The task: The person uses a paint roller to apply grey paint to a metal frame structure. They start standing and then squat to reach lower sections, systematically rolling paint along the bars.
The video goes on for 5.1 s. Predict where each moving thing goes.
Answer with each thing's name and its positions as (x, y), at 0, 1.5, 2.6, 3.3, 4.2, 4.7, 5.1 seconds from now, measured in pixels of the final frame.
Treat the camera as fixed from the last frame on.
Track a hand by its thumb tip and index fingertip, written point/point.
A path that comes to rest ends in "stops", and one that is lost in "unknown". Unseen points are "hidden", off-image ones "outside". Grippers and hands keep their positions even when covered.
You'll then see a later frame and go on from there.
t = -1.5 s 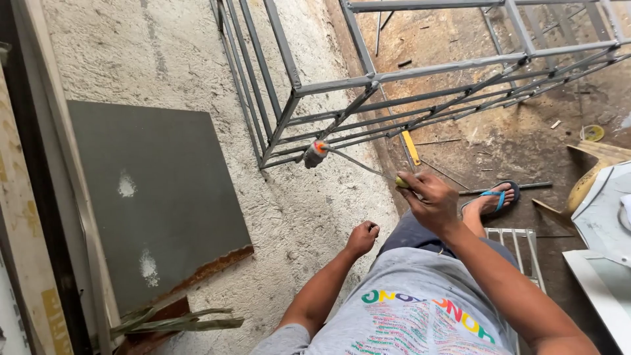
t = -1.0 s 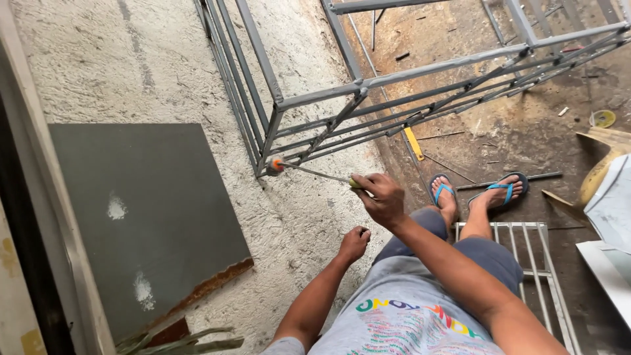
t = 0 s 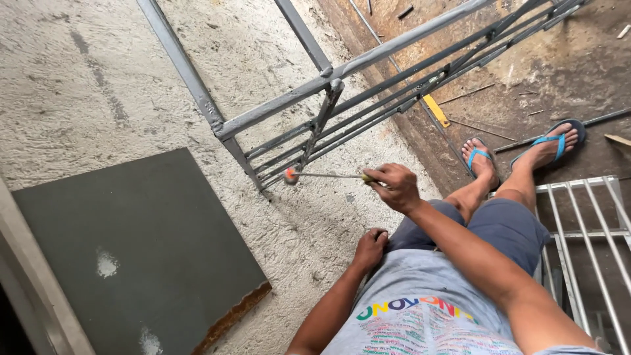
small paint roller with yellow and red handle: (327, 176) (435, 122) (436, 119) (346, 166) (324, 179) (342, 189) (324, 177)
left hand: (385, 232)/(387, 231) (391, 231)/(392, 231) (381, 225)/(382, 224) (397, 229)/(399, 228) (417, 241)/(419, 240) (421, 228)/(424, 228) (428, 217)/(429, 216)
right hand: (367, 182)/(363, 173) (466, 152)/(469, 139) (483, 104)/(474, 105) (387, 142)/(379, 147) (372, 157)/(354, 160) (403, 161)/(381, 166) (382, 151)/(368, 153)

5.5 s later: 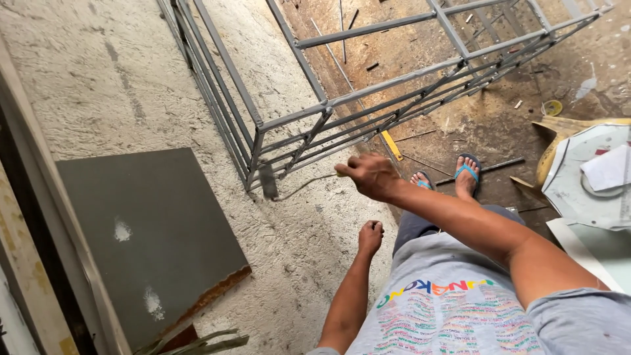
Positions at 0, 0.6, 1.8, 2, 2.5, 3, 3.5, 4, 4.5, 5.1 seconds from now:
small paint roller with yellow and red handle: (306, 184) (301, 174) (316, 162) (343, 155) (374, 187) (385, 138) (462, 97) (410, 136) (373, 149) (369, 144)
left hand: (381, 222)/(381, 223) (374, 222)/(374, 224) (374, 213)/(374, 214) (372, 210)/(372, 211) (380, 207)/(379, 207) (377, 208)/(377, 209) (378, 210)/(380, 211) (384, 193)/(384, 194) (375, 214)/(374, 216) (380, 223)/(381, 225)
right hand: (349, 168)/(335, 167) (352, 155)/(337, 151) (373, 139)/(359, 133) (401, 142)/(386, 132) (419, 167)/(412, 160) (441, 127)/(430, 116) (521, 106)/(508, 92) (472, 130)/(455, 115) (415, 129)/(408, 128) (415, 131)/(403, 125)

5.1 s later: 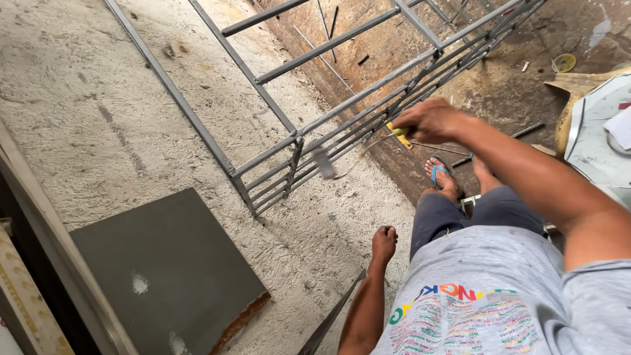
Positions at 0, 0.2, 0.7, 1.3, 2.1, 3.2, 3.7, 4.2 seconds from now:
small paint roller with yellow and red handle: (361, 156) (338, 165) (422, 124) (413, 149) (355, 162) (298, 207) (352, 176) (308, 203)
left hand: (393, 227)/(395, 228) (393, 221)/(394, 223) (411, 200)/(411, 200) (399, 209)/(399, 211) (399, 212)/(399, 211) (384, 216)/(388, 219) (383, 211)/(385, 211) (377, 223)/(379, 223)
right hand: (406, 135)/(392, 131) (378, 144)/(367, 137) (471, 125)/(462, 114) (456, 139)/(447, 133) (398, 155)/(385, 150) (335, 206)/(321, 200) (451, 200)/(398, 180) (386, 199)/(353, 191)

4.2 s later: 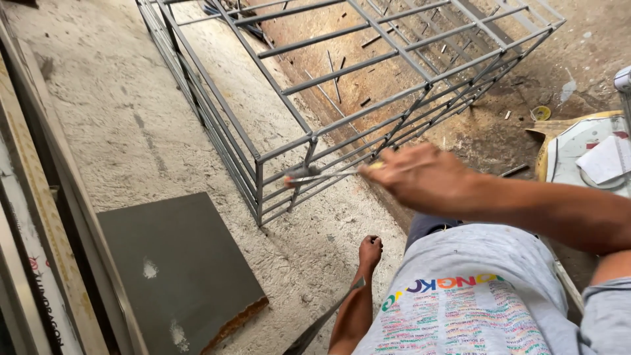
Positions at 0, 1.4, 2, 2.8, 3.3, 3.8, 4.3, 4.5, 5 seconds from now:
small paint roller with yellow and red handle: (330, 176) (308, 211) (315, 200) (342, 178) (335, 186) (346, 166) (337, 173) (317, 190) (360, 157)
left hand: (379, 237)/(380, 238) (383, 233)/(383, 233) (381, 229)/(383, 230) (384, 241)/(383, 242) (388, 222)/(387, 221) (376, 238)/(377, 238) (380, 247)/(380, 246) (379, 250)/(378, 249) (388, 245)/(387, 244)
right hand: (396, 171)/(368, 169) (347, 193)/(334, 199) (348, 185)/(351, 185) (379, 151)/(376, 153) (372, 154)/(363, 165) (401, 133)/(374, 142) (381, 169)/(366, 167) (355, 182)/(344, 184) (412, 167)/(398, 158)

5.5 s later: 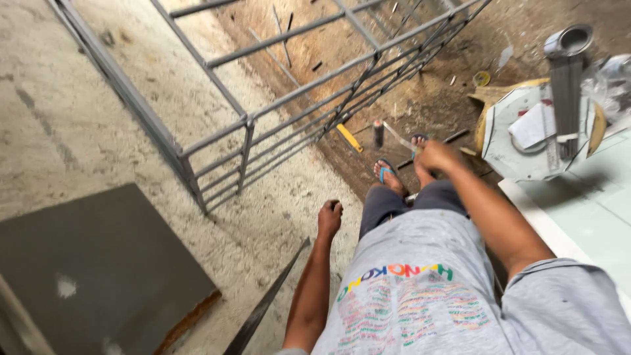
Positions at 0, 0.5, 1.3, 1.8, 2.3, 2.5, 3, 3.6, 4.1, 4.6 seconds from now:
small paint roller with yellow and red handle: (397, 137) (352, 136) (412, 96) (430, 86) (402, 100) (425, 81) (415, 86) (363, 112) (375, 119) (378, 109)
left hand: (340, 204)/(339, 203) (338, 212)/(337, 211) (339, 208)/(338, 207) (344, 198)/(344, 196) (338, 199)/(337, 198) (338, 199)/(337, 197) (339, 198)/(339, 197) (342, 203)/(341, 202) (351, 198)/(350, 197) (352, 197)/(351, 195)
right hand: (415, 158)/(415, 147) (366, 151)/(370, 150) (431, 122)/(422, 120) (454, 121)/(448, 113) (449, 86)/(433, 87) (489, 55)/(471, 58) (480, 62)/(461, 72) (385, 101)/(394, 109) (397, 90)/(409, 96) (406, 84)/(417, 90)

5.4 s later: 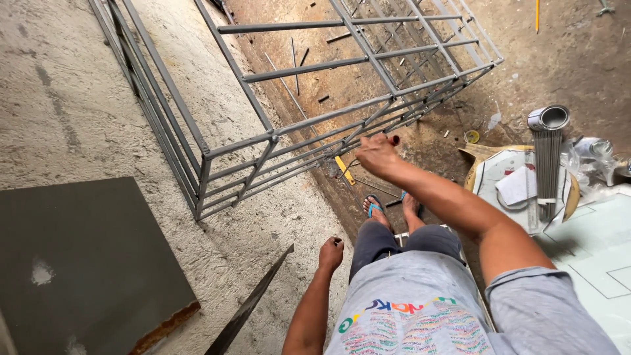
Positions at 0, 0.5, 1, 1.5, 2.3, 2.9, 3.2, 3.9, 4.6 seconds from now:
small paint roller with yellow and red handle: (349, 166) (359, 170) (345, 168) (355, 178) (446, 184) (368, 171) (372, 161) (383, 163) (315, 182)
left hand: (343, 241)/(341, 240) (348, 224)/(347, 223) (341, 238)/(339, 237) (349, 235)/(347, 234) (393, 194)/(387, 191) (351, 222)/(351, 223) (365, 222)/(364, 219) (356, 225)/(356, 223) (366, 228)/(366, 226)
right hand: (368, 155)/(370, 159) (383, 153)/(387, 158) (356, 159)/(359, 163) (371, 173)/(373, 175) (451, 210)/(454, 202) (406, 180)/(397, 171) (410, 163)/(402, 158) (410, 184)/(404, 178) (343, 194)/(338, 187)

